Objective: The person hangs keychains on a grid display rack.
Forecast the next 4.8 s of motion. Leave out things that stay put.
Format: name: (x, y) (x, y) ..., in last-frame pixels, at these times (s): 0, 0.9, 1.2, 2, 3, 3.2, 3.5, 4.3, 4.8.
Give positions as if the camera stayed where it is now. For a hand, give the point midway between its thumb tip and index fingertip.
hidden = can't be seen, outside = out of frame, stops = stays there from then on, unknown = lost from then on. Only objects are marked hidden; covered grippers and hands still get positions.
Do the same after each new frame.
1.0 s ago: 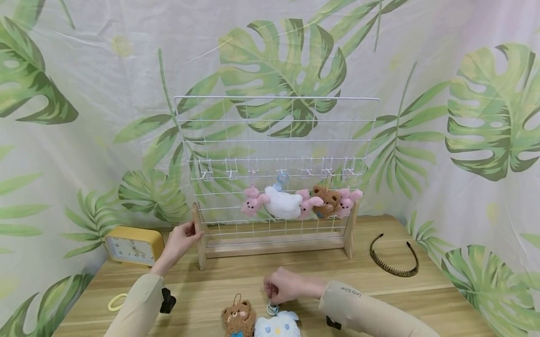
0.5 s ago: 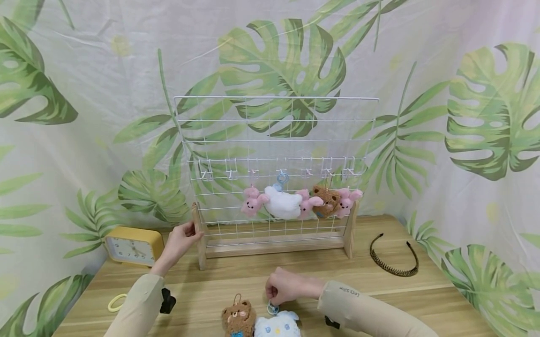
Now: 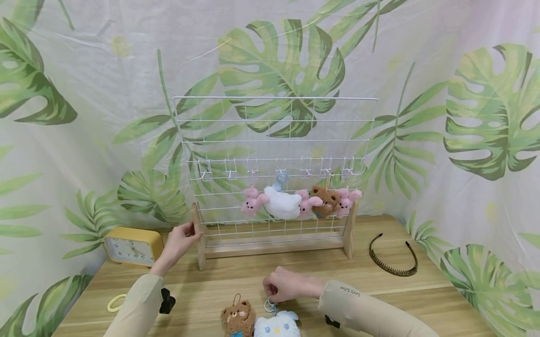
white and blue plush keychain: (277, 327) (277, 327) (277, 325) (267, 283) (232, 214) (230, 206) stops
right hand: (262, 295) (262, 292) (260, 287) (258, 256) (221, 181) (219, 175) (219, 173) (224, 173) (231, 251)

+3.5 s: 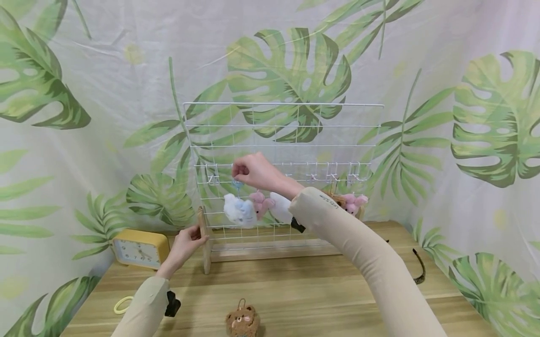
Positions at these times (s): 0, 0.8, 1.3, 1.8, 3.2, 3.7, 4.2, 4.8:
brown bear plush keychain: (242, 322) (242, 322) (242, 322) (242, 322) (246, 323) (246, 288) (227, 237) (213, 215)
right hand: (226, 177) (231, 176) (237, 254) (234, 292) (234, 283) (234, 262) (214, 206) (202, 180)

